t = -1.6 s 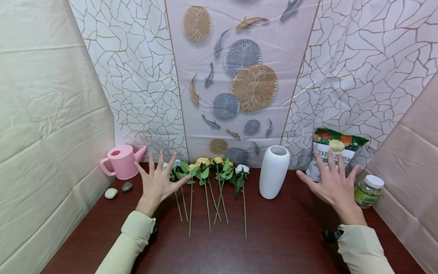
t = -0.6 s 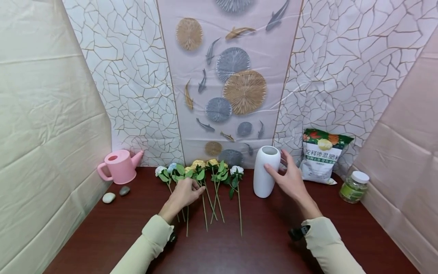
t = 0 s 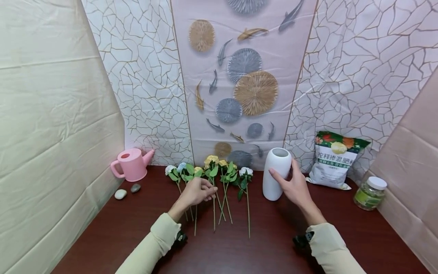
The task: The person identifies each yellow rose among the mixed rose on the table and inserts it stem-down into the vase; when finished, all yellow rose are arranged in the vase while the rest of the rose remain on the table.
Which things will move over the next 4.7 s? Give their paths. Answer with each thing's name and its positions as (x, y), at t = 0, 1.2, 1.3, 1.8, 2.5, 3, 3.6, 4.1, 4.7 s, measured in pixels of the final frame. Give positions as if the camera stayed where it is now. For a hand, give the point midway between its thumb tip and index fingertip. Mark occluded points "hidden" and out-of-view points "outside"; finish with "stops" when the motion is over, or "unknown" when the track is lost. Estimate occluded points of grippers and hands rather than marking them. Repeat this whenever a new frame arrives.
yellow rose: (214, 183) (252, 123) (252, 116) (256, 101) (259, 117) (269, 125) (284, 144) stops
left hand: (220, 189) (257, 138) (259, 131) (266, 115) (271, 129) (277, 139) (281, 146) (279, 145) (247, 162)

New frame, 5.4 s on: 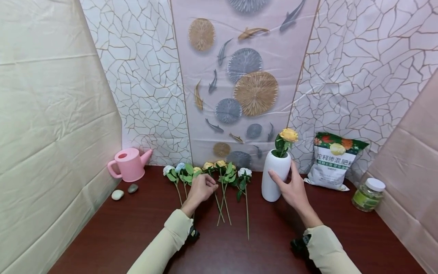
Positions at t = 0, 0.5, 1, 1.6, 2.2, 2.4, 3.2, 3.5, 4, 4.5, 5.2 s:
yellow rose: (213, 184) (215, 185) (213, 181) (222, 167) (232, 157) (238, 150) (246, 109) (249, 108) (261, 115) (268, 125) (267, 133)
left hand: (221, 184) (221, 190) (222, 188) (229, 177) (240, 168) (246, 162) (259, 120) (260, 119) (269, 125) (276, 139) (274, 143)

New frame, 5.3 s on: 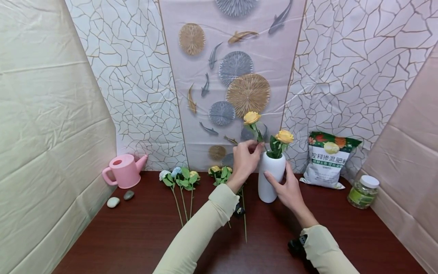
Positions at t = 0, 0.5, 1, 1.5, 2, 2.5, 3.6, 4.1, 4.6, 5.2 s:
yellow rose: (259, 135) (267, 136) (271, 139) stops
yellow rose: (211, 197) (211, 197) (211, 197) (211, 197) (211, 197) (211, 197) (211, 197) (212, 188) (212, 184) (214, 172)
left hand: (267, 143) (269, 147) (272, 142) (275, 145) (268, 143) (227, 162) (224, 188) (223, 189) (223, 186) (224, 176)

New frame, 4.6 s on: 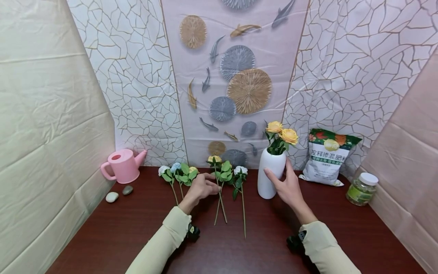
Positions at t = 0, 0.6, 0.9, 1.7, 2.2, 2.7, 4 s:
yellow rose: (217, 180) (219, 167) (220, 161) (226, 134) (234, 110) (243, 109) (255, 129)
left hand: (223, 182) (224, 173) (226, 170) (238, 143) (248, 118) (254, 117) (268, 136)

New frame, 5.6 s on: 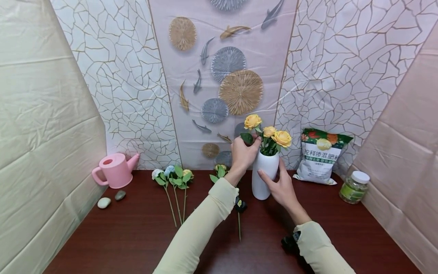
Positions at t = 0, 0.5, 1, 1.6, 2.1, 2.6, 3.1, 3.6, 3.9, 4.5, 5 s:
yellow rose: (219, 174) (219, 174) (219, 174) (219, 174) (219, 174) (219, 174) (217, 189) (214, 189) (212, 185) (214, 175) (211, 147)
left hand: (264, 138) (269, 144) (263, 147) (231, 160) (217, 177) (219, 192) (221, 194) (219, 193) (217, 191) (223, 182) (230, 162)

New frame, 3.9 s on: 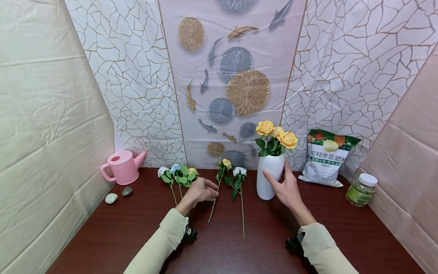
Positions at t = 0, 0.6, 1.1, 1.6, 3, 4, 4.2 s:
yellow rose: (220, 181) (224, 170) (222, 143) (230, 113) (236, 111) stops
left hand: (222, 190) (228, 182) (236, 161) (245, 130) (252, 126) stops

